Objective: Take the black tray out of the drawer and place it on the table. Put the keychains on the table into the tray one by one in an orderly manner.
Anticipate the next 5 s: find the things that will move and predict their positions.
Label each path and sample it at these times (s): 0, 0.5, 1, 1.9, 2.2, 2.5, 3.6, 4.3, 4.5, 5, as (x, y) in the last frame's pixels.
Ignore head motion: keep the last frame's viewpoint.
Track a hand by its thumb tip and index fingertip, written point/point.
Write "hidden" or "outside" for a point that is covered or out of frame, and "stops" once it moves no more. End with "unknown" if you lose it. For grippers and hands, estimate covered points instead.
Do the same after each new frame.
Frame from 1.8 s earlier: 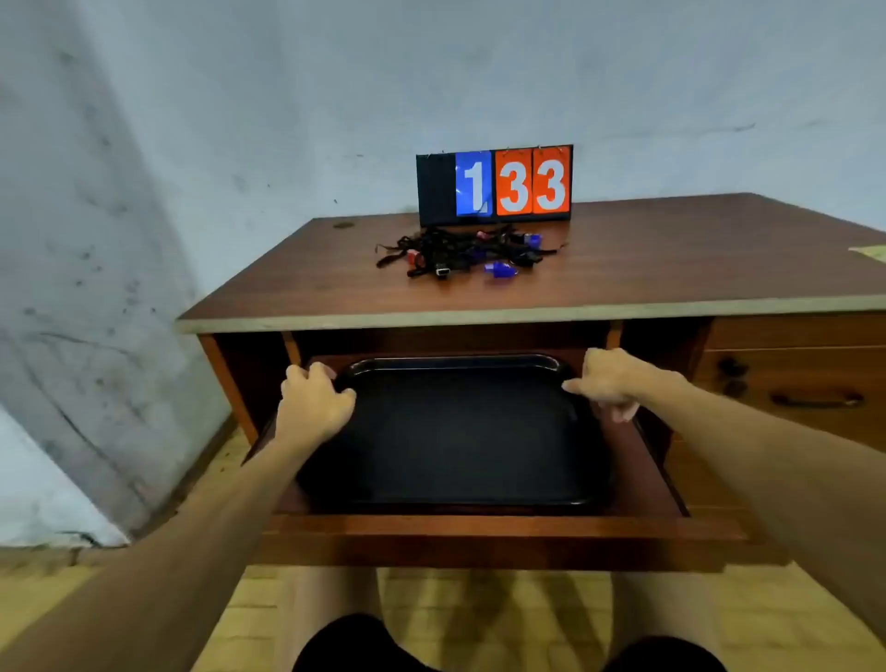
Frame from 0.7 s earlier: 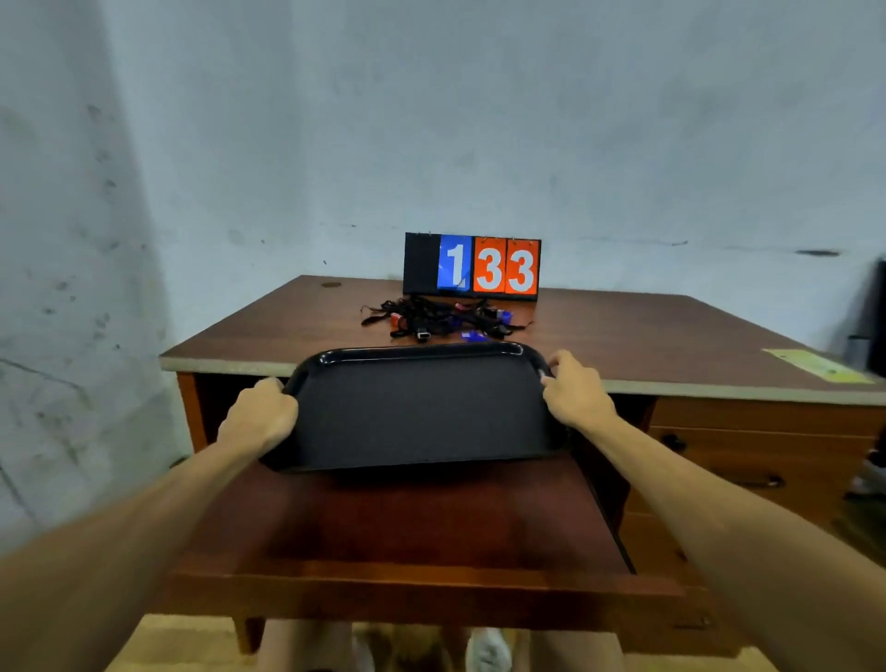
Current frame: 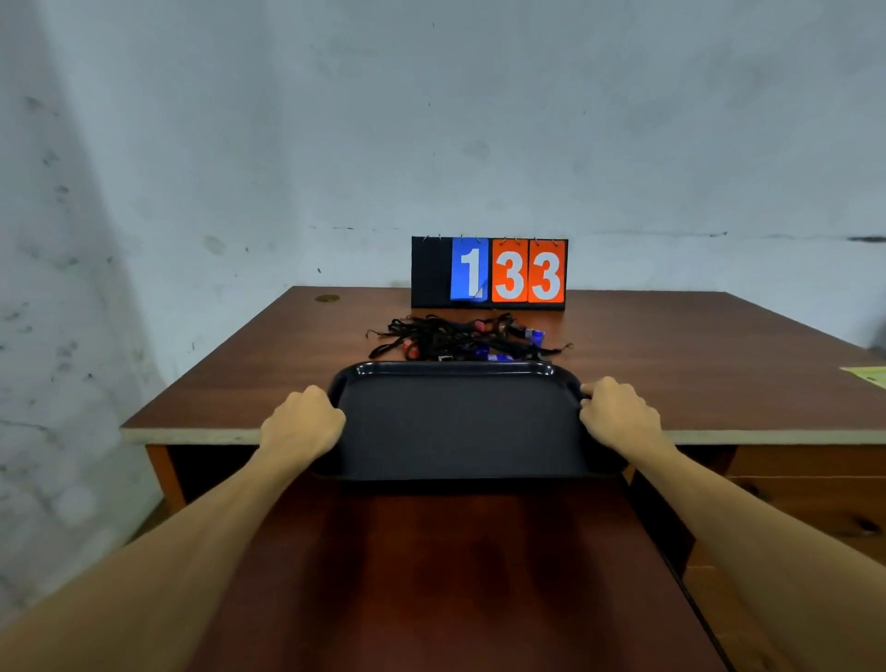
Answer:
black tray: (460, 423) (463, 390) (473, 383) stops
gray and black whistle keychain: (444, 358) hidden hidden hidden hidden hidden (392, 354) (401, 354) stops
blue whistle keychain: (498, 358) (498, 358) (498, 358) (498, 358) (477, 345) (478, 340) (428, 359) (425, 357) (423, 356) (416, 356)
left hand: (321, 412)/(322, 418) (341, 384)/(345, 390) (357, 374)/(356, 381) (457, 327)/(459, 323) (446, 328)/(459, 325) (444, 332)/(456, 323) (403, 361)/(395, 347) (407, 356)/(408, 339) (410, 358)/(409, 340) (412, 362)/(407, 334)
right hand: (589, 400)/(585, 391) (574, 374)/(573, 373) (567, 367)/(573, 358) (489, 325)/(487, 322) (494, 326)/(489, 325) (495, 317)/(490, 316) (427, 345)/(418, 342) (420, 354)/(415, 339) (419, 359)/(415, 337) (415, 362)/(412, 336)

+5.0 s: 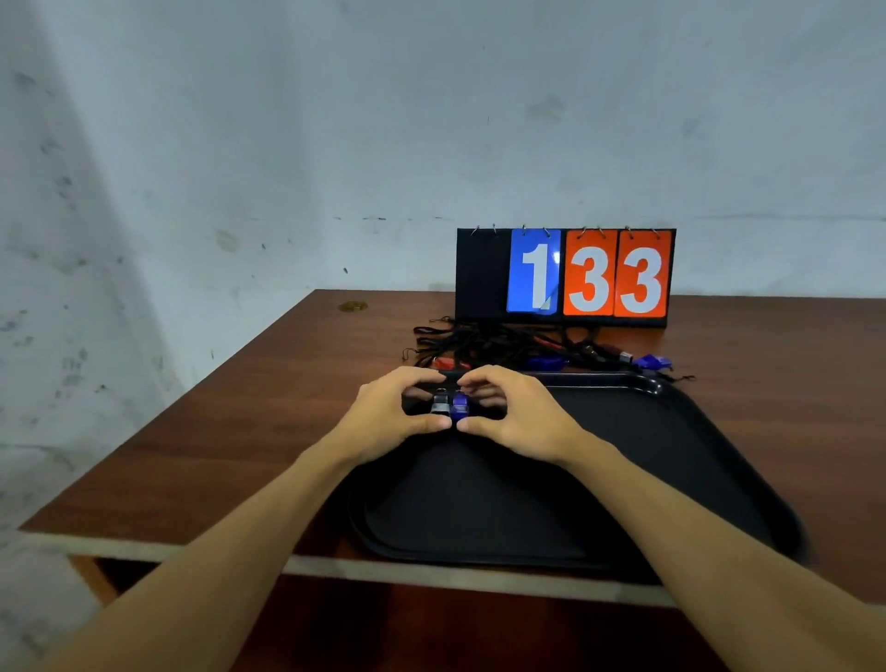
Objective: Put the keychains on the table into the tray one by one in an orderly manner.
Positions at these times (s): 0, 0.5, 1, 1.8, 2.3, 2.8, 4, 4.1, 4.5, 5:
red whistle keychain: (443, 363) (443, 363) (443, 363) (447, 356) (419, 334) (450, 330) (501, 407) (496, 407) (486, 409) (484, 407)
blue whistle keychain: (547, 363) (547, 363) (547, 363) (557, 348) (542, 344) (523, 381) (517, 400) (514, 400) (506, 402) (501, 403)
left hand: (454, 421)/(448, 374) (426, 357)/(430, 361) (442, 351)/(451, 348) (461, 355)/(455, 346) (424, 311)/(407, 331) (449, 310)/(447, 331) (506, 419)/(503, 399) (495, 416)/(496, 382) (449, 417)/(457, 380) (457, 411)/(468, 383)
right hand: (458, 421)/(455, 379) (503, 377)/(491, 366) (543, 354)/(538, 343) (543, 350)/(545, 336) (530, 347)/(524, 340) (508, 388)/(499, 373) (513, 409)/(502, 378) (509, 411)/(499, 383) (491, 415)/(483, 391) (486, 415)/(476, 392)

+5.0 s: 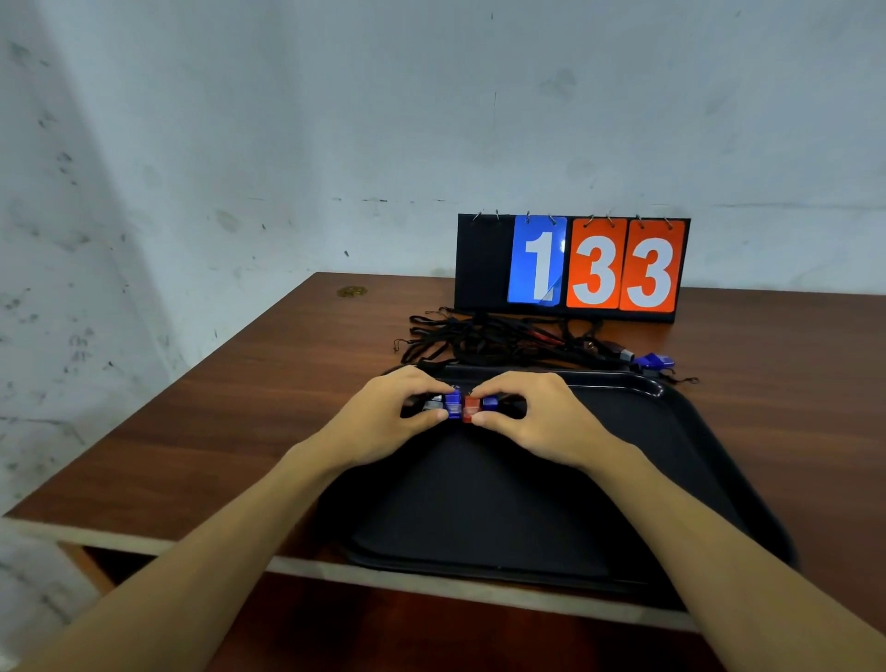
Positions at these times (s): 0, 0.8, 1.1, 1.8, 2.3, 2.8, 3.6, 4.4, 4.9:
gray and black whistle keychain: (623, 355) (623, 355) (623, 355) (623, 355) (623, 355) (640, 345) (563, 349) (523, 410) (512, 410)
blue whistle keychain: (655, 362) (655, 362) (655, 362) (655, 362) (649, 362) (669, 353) (615, 352) (545, 407) (535, 405)
left hand: (444, 410)/(457, 380) (446, 400)/(453, 369) (440, 364)/(439, 357) (556, 362)/(568, 354) (630, 336)/(632, 322) (641, 338)/(641, 335) (567, 355)/(581, 340) (522, 418)/(534, 377) (466, 416)/(471, 370)
right hand: (473, 416)/(465, 391) (471, 415)/(468, 386) (486, 402)/(482, 370) (683, 353)/(664, 341) (658, 358)/(650, 344) (672, 351)/(673, 341) (621, 355)/(615, 332) (538, 415)/(531, 387) (512, 412)/(510, 380)

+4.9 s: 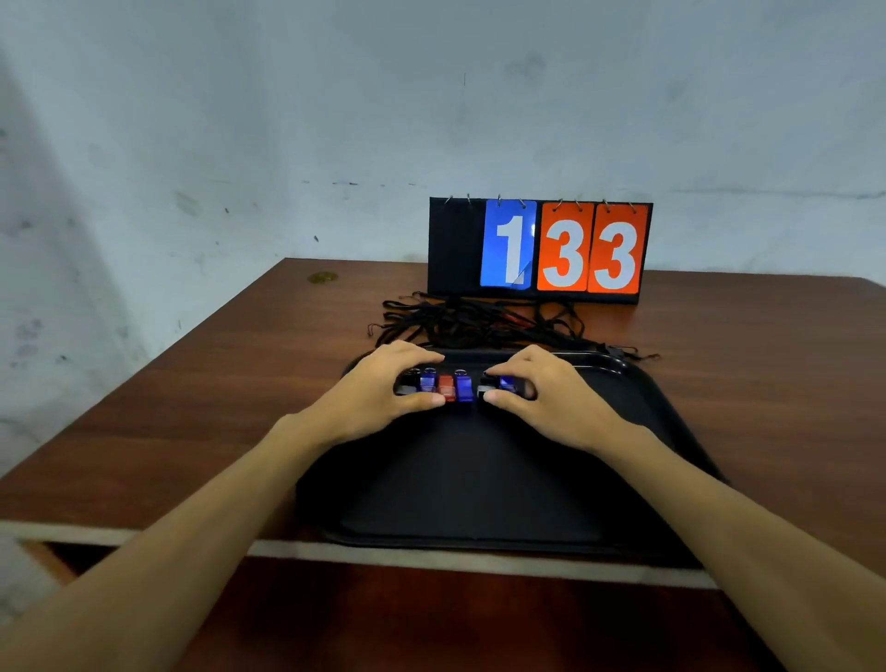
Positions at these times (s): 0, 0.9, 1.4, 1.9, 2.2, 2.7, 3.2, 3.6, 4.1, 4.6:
red whistle keychain: (518, 320) (518, 320) (518, 320) (518, 320) (518, 320) (518, 320) hidden hidden hidden (553, 312)
black whistle keychain: (589, 358) (589, 358) (589, 358) (589, 358) (589, 358) (589, 358) (578, 346) (579, 330) (584, 324) (553, 356)
left hand: (442, 397)/(446, 352) (436, 400)/(446, 366) (441, 401)/(449, 366) (450, 386)/(451, 345) (498, 331)/(505, 320) (508, 319)/(516, 321) (538, 291)/(519, 308) (538, 320)/(528, 321) (539, 329)/(534, 318) (554, 319)/(563, 308)
right hand: (486, 391)/(484, 361) (483, 396)/(481, 368) (484, 402)/(483, 365) (488, 387)/(492, 352) (582, 335)/(576, 323) (591, 350)/(587, 342) (605, 328)/(599, 319) (610, 322)/(606, 318) (607, 320)/(607, 307) (566, 347)/(561, 333)

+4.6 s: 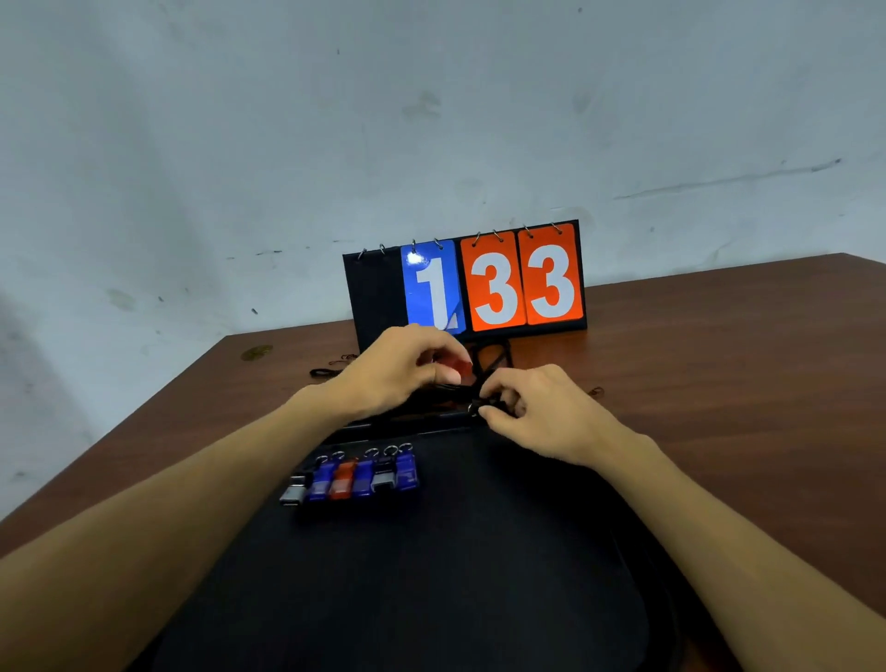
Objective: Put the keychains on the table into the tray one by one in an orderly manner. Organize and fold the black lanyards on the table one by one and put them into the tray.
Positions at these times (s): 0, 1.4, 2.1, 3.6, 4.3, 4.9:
red whistle keychain: (455, 369) (446, 463) (433, 469) stops
black whistle keychain: (487, 407) (467, 451) (454, 459) hidden hidden (452, 467)
left hand: (459, 375)/(471, 359) (445, 481)/(458, 435) (403, 485)/(419, 441) (307, 497)/(319, 444) (330, 499)/(328, 425) (379, 369)/(395, 364)
right hand: (478, 406)/(476, 388) (454, 471)/(449, 429) (426, 485)/(419, 447) (401, 481)/(409, 442) (414, 452)/(432, 402) (438, 398)/(440, 385)

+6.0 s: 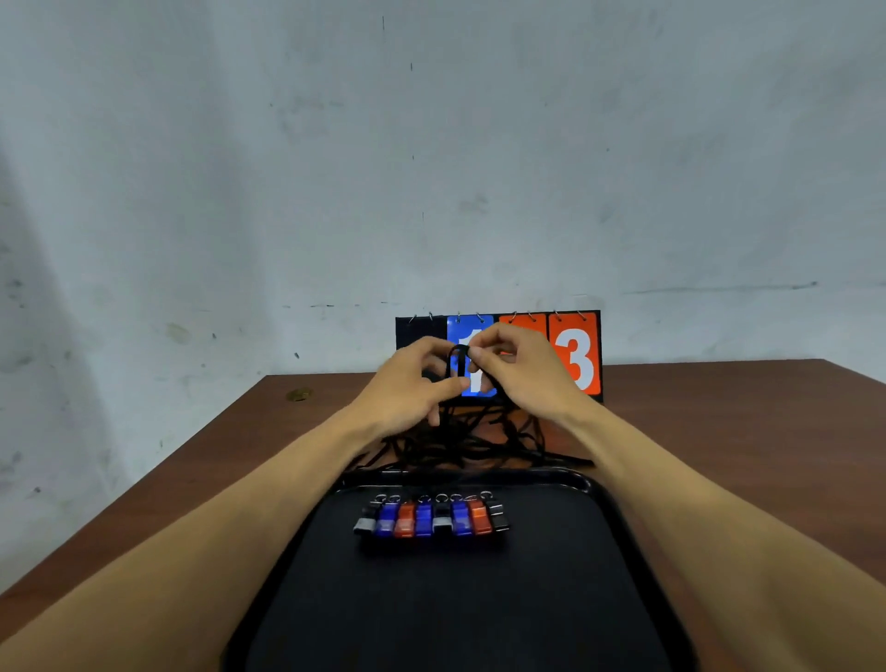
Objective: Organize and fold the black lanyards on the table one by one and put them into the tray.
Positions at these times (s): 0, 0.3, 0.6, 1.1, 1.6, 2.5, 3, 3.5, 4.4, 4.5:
black lanyard: (462, 355) (466, 346) (469, 353) (465, 331) (511, 414) (520, 411) (536, 431) (538, 403) (551, 437) (537, 408)
left hand: (469, 375)/(464, 355) (447, 348)/(452, 359) (412, 340)/(422, 348) (414, 318)/(420, 316) (449, 411)/(446, 383) (512, 377)/(517, 402) (510, 424)/(508, 438) (544, 487)/(539, 487) (545, 450)/(539, 449) (531, 392)/(528, 394)
right hand: (472, 347)/(468, 352) (487, 339)/(487, 350) (511, 363)/(505, 369) (520, 351)/(516, 344) (526, 401)/(525, 386) (523, 387)/(523, 392) (564, 374)/(565, 380) (573, 348)/(567, 347) (567, 397)/(554, 397) (567, 368)/(545, 373)

